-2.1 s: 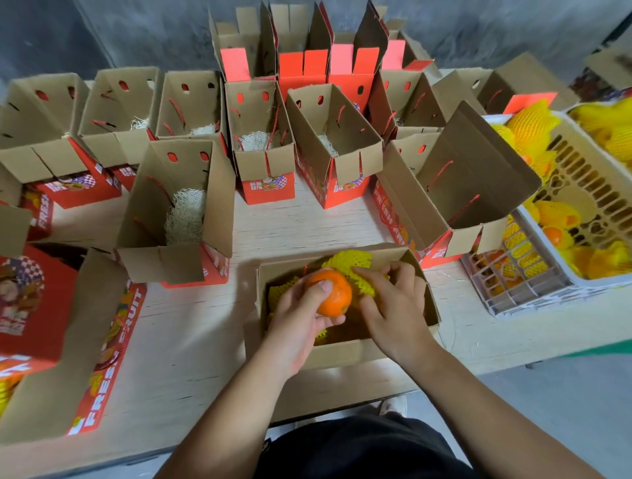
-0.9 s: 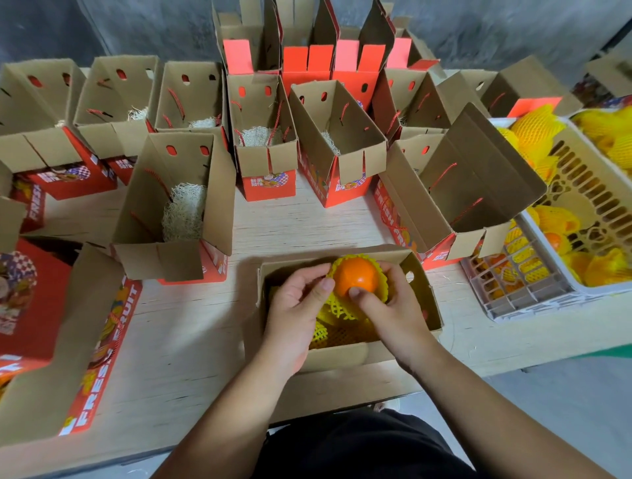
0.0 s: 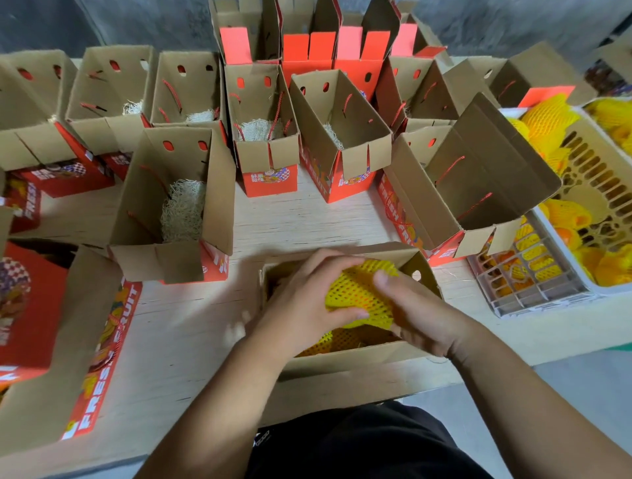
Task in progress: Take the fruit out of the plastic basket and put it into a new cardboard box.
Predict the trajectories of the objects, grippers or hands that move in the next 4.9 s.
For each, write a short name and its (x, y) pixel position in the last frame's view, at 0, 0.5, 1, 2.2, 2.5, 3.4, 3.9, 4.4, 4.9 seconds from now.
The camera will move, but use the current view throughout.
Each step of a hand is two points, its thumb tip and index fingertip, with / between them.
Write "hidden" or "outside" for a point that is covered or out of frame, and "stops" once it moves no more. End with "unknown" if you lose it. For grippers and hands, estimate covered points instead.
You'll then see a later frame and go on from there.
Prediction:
orange fruit: (360, 293) (364, 319) (355, 324) (344, 328) (344, 328) (344, 328) (344, 328) hidden hidden
yellow foam net sleeve: (361, 293) (364, 319) (355, 324) (344, 328) (344, 328) (344, 328) (344, 328) hidden hidden
orange fruit in yellow foam net: hidden hidden hidden outside outside (625, 180) (602, 204) (404, 317) (387, 318)
left hand: (366, 313)/(364, 258) (337, 322)/(334, 315) (342, 290)/(338, 269) (604, 245)/(608, 251) (579, 220)/(567, 222) (616, 182)/(567, 199) (587, 213)/(564, 172) (358, 325)/(363, 317) (359, 322)/(366, 315)
right hand: (362, 292)/(343, 278) (366, 339)/(350, 299) (368, 335)/(348, 309) (608, 252)/(600, 251) (601, 226)/(601, 213) (587, 203)/(600, 168) (539, 241)/(565, 175) (405, 329)/(384, 295) (395, 310)/(377, 293)

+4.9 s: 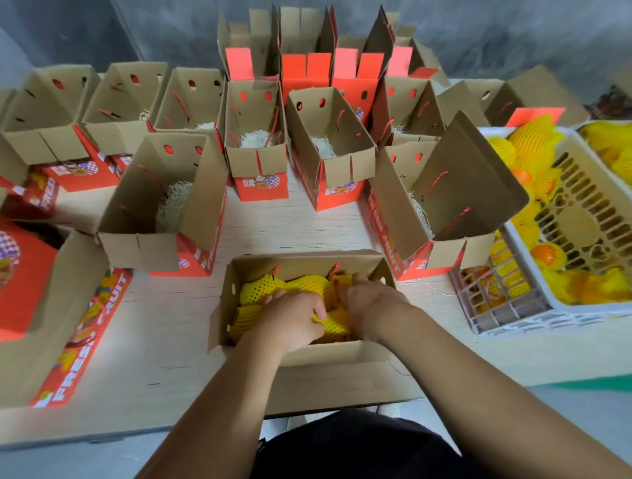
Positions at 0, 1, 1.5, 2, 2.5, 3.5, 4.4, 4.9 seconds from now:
orange fruit in yellow foam net: hidden hidden hidden hidden (615, 185) (625, 178) (620, 181) (628, 177)
orange fruit in yellow foam net: hidden hidden hidden hidden hidden (521, 158) (595, 145) (575, 144)
left hand: (318, 321)/(327, 316) outside (503, 172)/(522, 150) (494, 173)/(502, 152) outside/(602, 176) (535, 166)/(519, 130) (630, 143)/(581, 165) (613, 154)/(544, 139)
right hand: (356, 314)/(342, 296) (627, 185)/(621, 158) (611, 205)/(603, 178) (595, 211)/(594, 190) (600, 208)/(620, 167) (610, 195)/outside (608, 199)/(627, 166) (617, 193)/outside

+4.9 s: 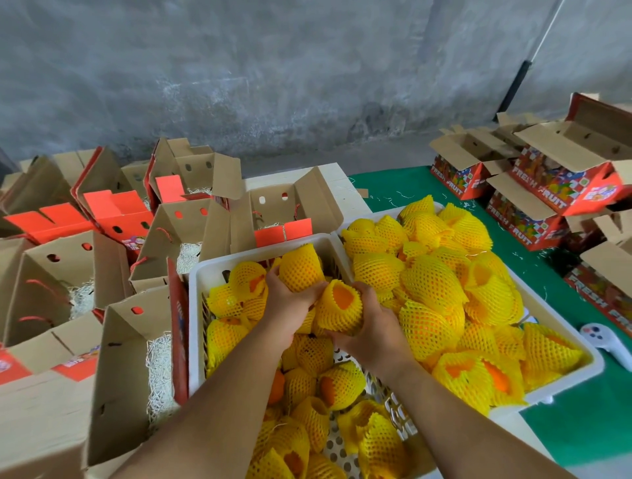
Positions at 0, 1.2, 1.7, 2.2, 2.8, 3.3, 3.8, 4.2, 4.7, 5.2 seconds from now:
orange fruit in yellow foam net: (340, 307) outside outside hidden hidden hidden hidden hidden hidden hidden
orange fruit in yellow foam net: (299, 269) outside outside hidden hidden hidden hidden hidden hidden hidden
orange fruit: (275, 387) (275, 387) (275, 387) (275, 387) (275, 387) (275, 387) (269, 377) (282, 345) (257, 351) (255, 347)
yellow foam net sleeve: hidden hidden hidden hidden hidden (281, 280) (281, 280) (281, 280) (281, 280) (266, 323)
left hand: (328, 278)/(279, 262) outside outside outside (279, 382)/(287, 362) (247, 349)/(255, 347) (253, 375)/(249, 345) (271, 366)/(253, 326) stops
right hand: (325, 333)/(349, 283) outside outside outside (272, 382)/(281, 349) (279, 402)/(277, 357) (275, 398)/(276, 357) (277, 362)/(280, 333) (270, 324)/(278, 306) (278, 346)/(278, 327)

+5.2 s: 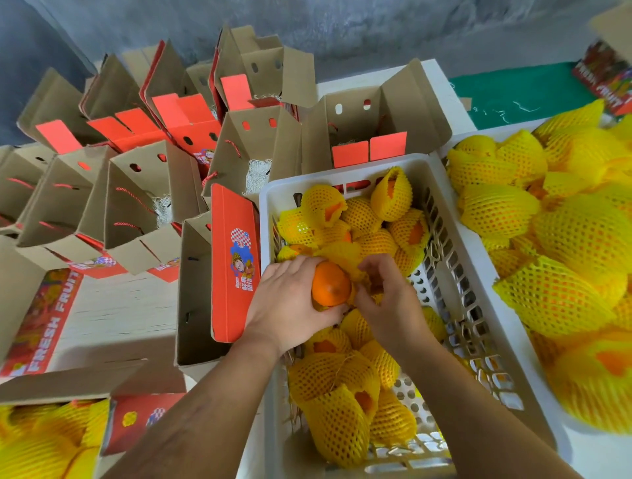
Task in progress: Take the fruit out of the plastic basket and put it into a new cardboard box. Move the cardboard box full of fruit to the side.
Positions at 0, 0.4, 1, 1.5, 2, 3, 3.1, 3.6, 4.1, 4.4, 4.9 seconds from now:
open red cardboard fruit box: (74, 430) (74, 430) (74, 430) (74, 430) (74, 430) (74, 430) (74, 430) (73, 445) (71, 455) (99, 435) outside
orange fruit in yellow foam net: hidden hidden hidden outside outside outside (1, 442) (22, 439) outside stops
orange fruit: (331, 283) (330, 287) outside outside outside outside outside outside outside stops
yellow foam net sleeve: (344, 259) (331, 263) (164, 430) outside outside outside outside outside outside stops
left hand: (348, 307)/(326, 260) (342, 311)/(317, 239) (236, 427)/(231, 337) outside outside outside outside outside outside outside outside
right hand: (356, 286)/(358, 266) (322, 299)/(336, 265) (235, 428)/(256, 351) outside outside outside/(11, 451) outside/(15, 450) outside (45, 443)/(72, 388) (103, 422)/(111, 426) outside

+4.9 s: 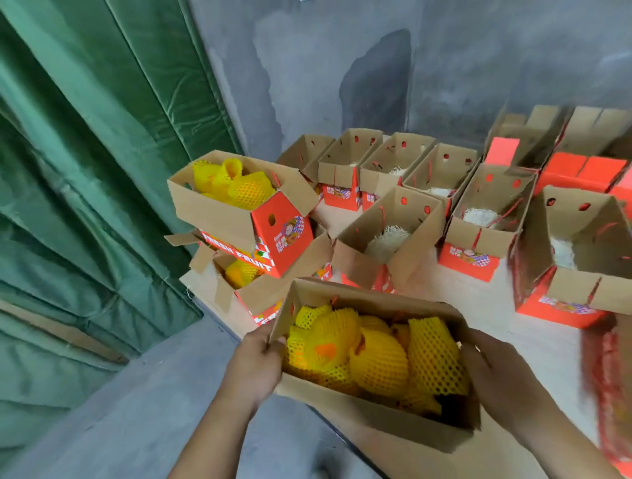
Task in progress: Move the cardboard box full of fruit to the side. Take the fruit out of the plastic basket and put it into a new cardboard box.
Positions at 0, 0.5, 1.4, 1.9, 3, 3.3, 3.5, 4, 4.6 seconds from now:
open red cardboard fruit box: (375, 363) (344, 297) (352, 343) (354, 332) (363, 284) (367, 278) (367, 255) (364, 232) (364, 232)
open red cardboard fruit box: (388, 240) (388, 240) (387, 236) (410, 189) (461, 370) (456, 372) (432, 383) (430, 373) (513, 414)
left hand: (280, 337)/(298, 321) (266, 325)/(267, 294) (281, 324)/(283, 304) (289, 308)/(291, 296) (351, 331)/(358, 305) (362, 300)/(358, 298) (378, 275)/(378, 272) (426, 318)/(438, 296) (549, 399)/(556, 378)
right hand: (466, 346)/(445, 344) (415, 250)/(403, 254) (363, 272)/(366, 266) (435, 229)/(437, 227) (437, 454)/(443, 448) (441, 455)/(452, 465) outside (472, 425)/(524, 414) outside

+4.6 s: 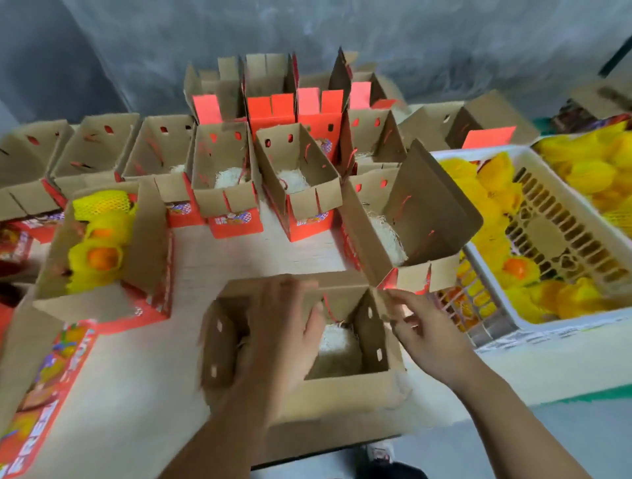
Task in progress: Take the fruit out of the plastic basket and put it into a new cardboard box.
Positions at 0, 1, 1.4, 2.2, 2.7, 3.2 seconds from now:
open red cardboard fruit box: (301, 341) (518, 206) stops
orange fruit in yellow foam net: hidden (514, 242) (518, 220) (519, 218) (518, 227) (523, 226)
left hand: (317, 307)/(315, 288) (503, 256)/(489, 250) (526, 224)/(499, 217) (523, 245)/(502, 199) (537, 239)/(502, 213) (539, 232)/(513, 213)
right hand: (396, 319)/(381, 291) (510, 266)/(525, 240) (517, 229)/(499, 212) (514, 212)/(499, 218) (517, 231)/(521, 223) (488, 247)/(503, 247)

